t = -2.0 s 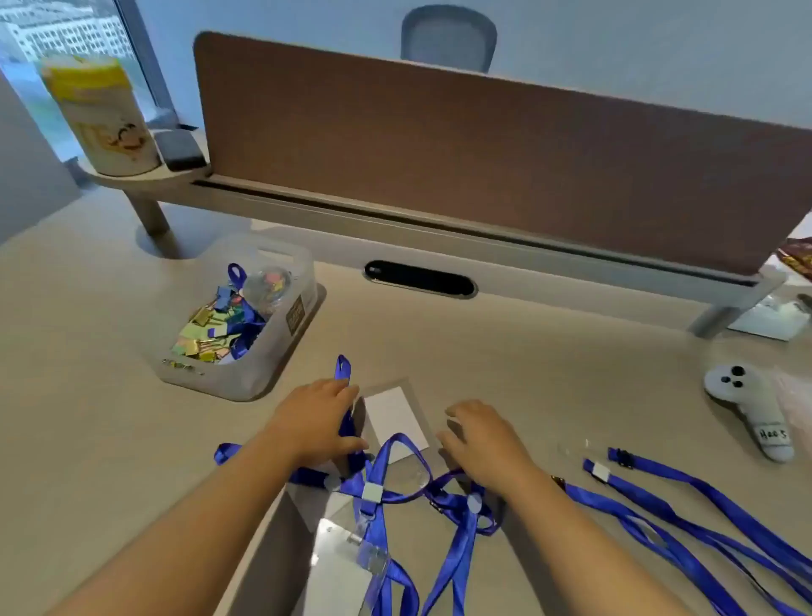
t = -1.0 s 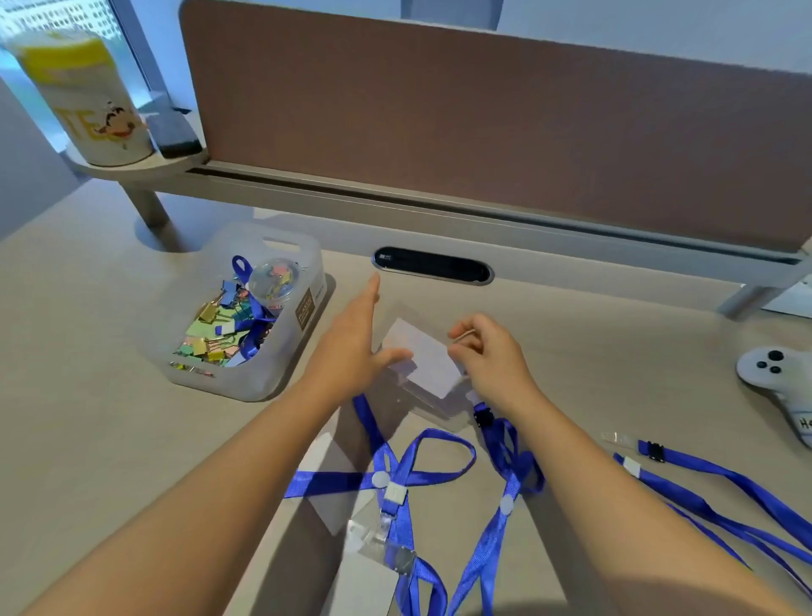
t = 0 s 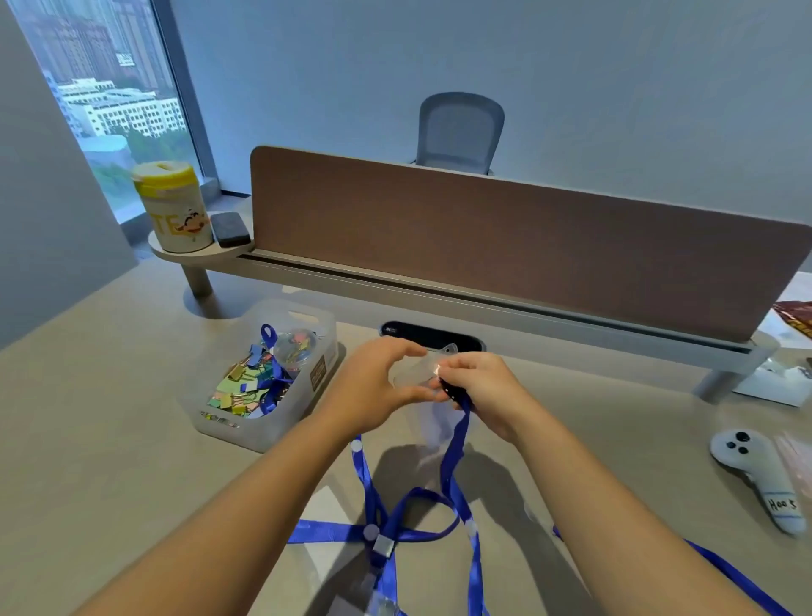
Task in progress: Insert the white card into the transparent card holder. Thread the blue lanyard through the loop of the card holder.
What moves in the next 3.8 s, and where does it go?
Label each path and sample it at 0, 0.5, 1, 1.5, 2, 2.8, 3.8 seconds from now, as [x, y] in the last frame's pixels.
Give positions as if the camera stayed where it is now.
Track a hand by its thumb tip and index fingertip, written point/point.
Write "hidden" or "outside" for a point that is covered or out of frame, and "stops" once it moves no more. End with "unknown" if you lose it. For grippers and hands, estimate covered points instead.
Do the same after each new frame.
clear card holder with white card: [429, 404] [420, 432] [375, 496] [371, 491] [357, 440] [373, 415] [411, 517]
blue lanyard with black buckle: [457, 489] [470, 504] [421, 575] [431, 577] [422, 553] [441, 512] [512, 583]
left hand: [435, 381]/[426, 338] [418, 378]/[414, 365] [389, 444]/[387, 432] [379, 424]/[382, 423] [361, 409]/[356, 406] [371, 389]/[364, 371] [428, 476]/[422, 451]
right hand: [436, 367]/[423, 372] [417, 382]/[407, 384] [393, 439]/[385, 431] [391, 428]/[383, 422] [384, 391]/[376, 408] [398, 401]/[398, 397] [468, 560]/[477, 531]

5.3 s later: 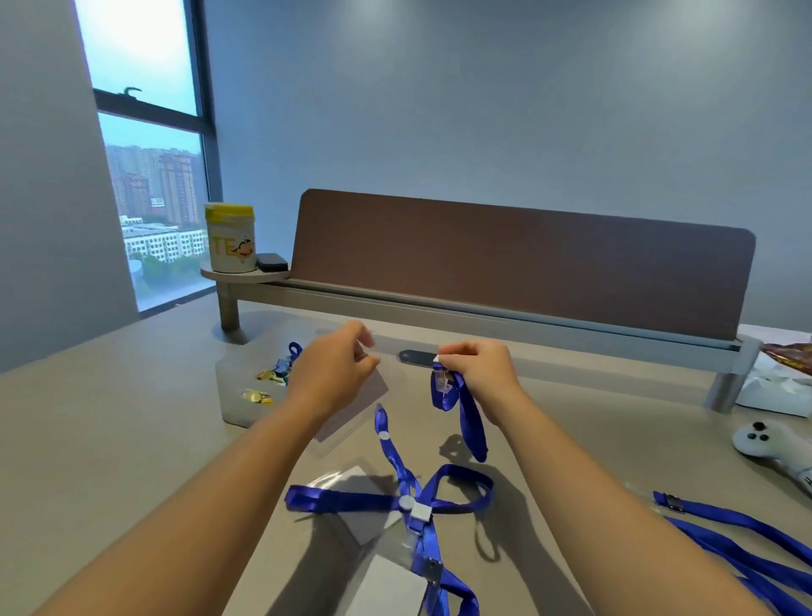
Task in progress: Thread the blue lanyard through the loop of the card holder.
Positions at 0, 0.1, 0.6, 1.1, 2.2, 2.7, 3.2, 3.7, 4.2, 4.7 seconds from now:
clear card holder with white card: [358, 400] [332, 381] [224, 329] [264, 350] [540, 467] [538, 443] [529, 437] [533, 449] [521, 454] [508, 438]
blue lanyard with black buckle: [459, 400] [432, 373] [313, 310] [298, 356] stops
blue lanyard with black buckle: hidden hidden hidden hidden outside [673, 565] [646, 567] [627, 557] [608, 555] [596, 534]
left hand: [377, 345]/[370, 334] [349, 320]/[342, 312] [235, 280]/[228, 273] [276, 300]/[268, 292] [547, 417]/[539, 399] [529, 395]/[521, 378] [521, 394]/[517, 382] [528, 398]/[523, 372] [531, 407]/[534, 372] [514, 384]/[513, 383]
right hand: [440, 354]/[433, 352] [412, 330]/[410, 321] [299, 287]/[306, 264] [327, 318]/[327, 308] [578, 510]/[576, 514] [569, 421]/[573, 433] [549, 413]/[559, 430] [544, 397]/[545, 410] [530, 381]/[530, 403] [514, 399]/[499, 402]

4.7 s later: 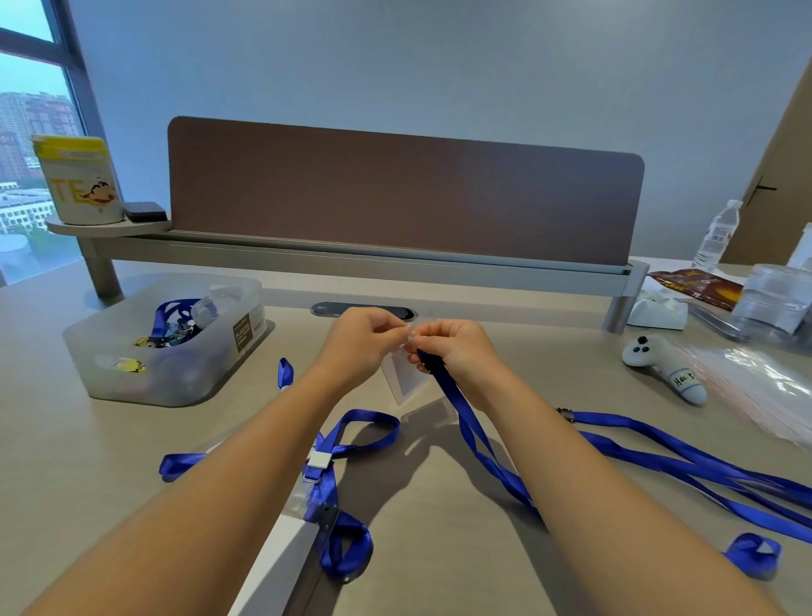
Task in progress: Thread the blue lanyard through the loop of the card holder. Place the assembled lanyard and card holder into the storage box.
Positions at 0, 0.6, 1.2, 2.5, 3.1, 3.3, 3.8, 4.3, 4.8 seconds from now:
clear card holder with white card: [403, 375] [397, 352] [361, 306] [298, 341] [296, 335] stops
blue lanyard with black buckle: [488, 455] [467, 437] [436, 431] [463, 382] [477, 377] [469, 359] [465, 338] [464, 346] [464, 346]
left hand: [409, 319]/[411, 320] [396, 298]/[398, 303] [388, 322]/[384, 268] [351, 356]/[330, 349] [356, 351]/[336, 343] [358, 353]/[338, 345] [357, 348]/[341, 327] [308, 394]/[299, 359] [277, 444]/[271, 411]
right hand: [411, 334]/[395, 339] [398, 309]/[382, 316] [382, 294]/[371, 296] [387, 354]/[411, 338] [407, 357]/[437, 340] [407, 357]/[418, 347] [438, 343]/[438, 340] [350, 371]/[359, 366] [343, 428]/[346, 429]

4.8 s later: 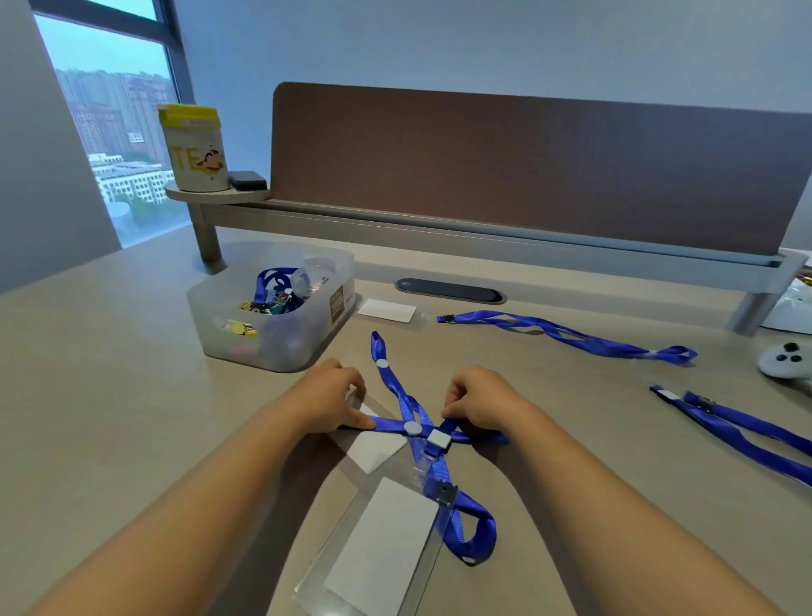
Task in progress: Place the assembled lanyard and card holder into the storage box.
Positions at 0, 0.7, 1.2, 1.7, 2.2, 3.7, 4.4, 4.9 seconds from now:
clear card holder with white card: [372, 441] [369, 437] [345, 426] [394, 432] [421, 394] [460, 369] [457, 331] [448, 312]
blue lanyard with white buckle: [431, 432] [448, 389] [472, 421] [480, 406] [510, 424] [522, 435] [515, 414] [522, 413]
left hand: [375, 420]/[367, 386] [403, 385]/[387, 364] [427, 441]/[401, 404] [426, 458]/[404, 396] [434, 410]/[430, 339] [451, 305]/[445, 308] [464, 307]/[457, 277] [474, 336]/[453, 275]
right hand: [441, 412]/[448, 413] [467, 389]/[474, 398] [451, 411]/[452, 384] [470, 434]/[482, 427] [460, 390]/[462, 395] [452, 312]/[439, 316] [465, 294]/[454, 304] [460, 306]/[457, 313]

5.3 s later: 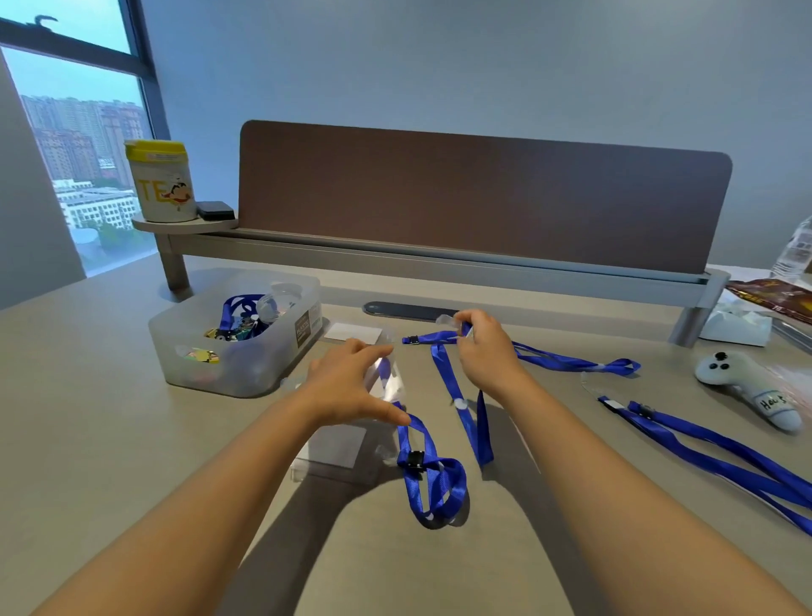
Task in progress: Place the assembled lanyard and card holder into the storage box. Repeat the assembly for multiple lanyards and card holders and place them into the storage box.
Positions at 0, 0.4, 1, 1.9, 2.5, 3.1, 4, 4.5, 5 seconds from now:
clear card holder with white card: [384, 381] [384, 387] [375, 376] [146, 297] [213, 305] [513, 367] [520, 400] [514, 379] [502, 368]
blue lanyard with white buckle: [464, 409] [471, 416] [458, 425] [227, 257] [238, 289] [249, 322] stops
blue lanyard with white buckle: [710, 462] [710, 462] [710, 462] [710, 462] [710, 462] [710, 462] outside [797, 534] [771, 516]
left hand: [411, 413]/[396, 340] [421, 409]/[404, 340] [401, 403]/[382, 339] [188, 306]/[158, 248] [243, 308]/[223, 263] [552, 400]/[533, 327] [553, 427]/[546, 354] [544, 413]/[538, 330] [528, 405]/[524, 324]
right hand: [463, 332]/[454, 309] [450, 377]/[449, 373] [431, 387]/[434, 375] [251, 229]/[261, 224] [277, 289]/[285, 283] [592, 400]/[588, 397] [571, 415]/[572, 413] [556, 373]/[546, 377] [535, 361]/[521, 361]

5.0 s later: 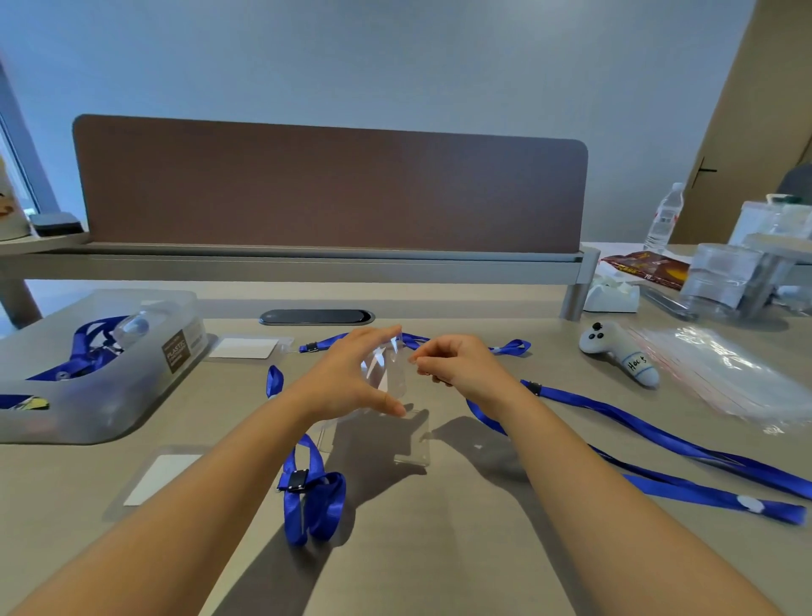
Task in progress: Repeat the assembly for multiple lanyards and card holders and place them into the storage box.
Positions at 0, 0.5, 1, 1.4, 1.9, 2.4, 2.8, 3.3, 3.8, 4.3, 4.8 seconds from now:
clear card holder with white card: [383, 368] [369, 367] [380, 373] [377, 361] [368, 368] [371, 376] [360, 364] [334, 364] [253, 375] [234, 386] [216, 387]
blue lanyard with white buckle: [622, 472] [594, 470] [592, 473] [601, 476] [592, 473] [584, 472] [567, 468] [567, 463] [519, 435] [462, 410] [442, 374]
left hand: [410, 403]/[403, 320] [398, 405]/[393, 321] [381, 366]/[389, 322] [378, 368]/[395, 321] [380, 339]/[384, 338] [373, 334]/[375, 337] [362, 321]/[363, 323] [368, 360]/[361, 282] [314, 407]/[330, 342] [284, 404]/[283, 354] [272, 399]/[256, 374]
right hand: [415, 356]/[404, 357] [382, 361]/[382, 372] [397, 341]/[388, 343] [389, 317]/[390, 344] [380, 353]/[369, 352] [377, 351]/[362, 356] [367, 341]/[353, 344] [358, 332]/[344, 330] [383, 372]/[369, 363] [367, 379]/[379, 358] [354, 393]/[368, 366]

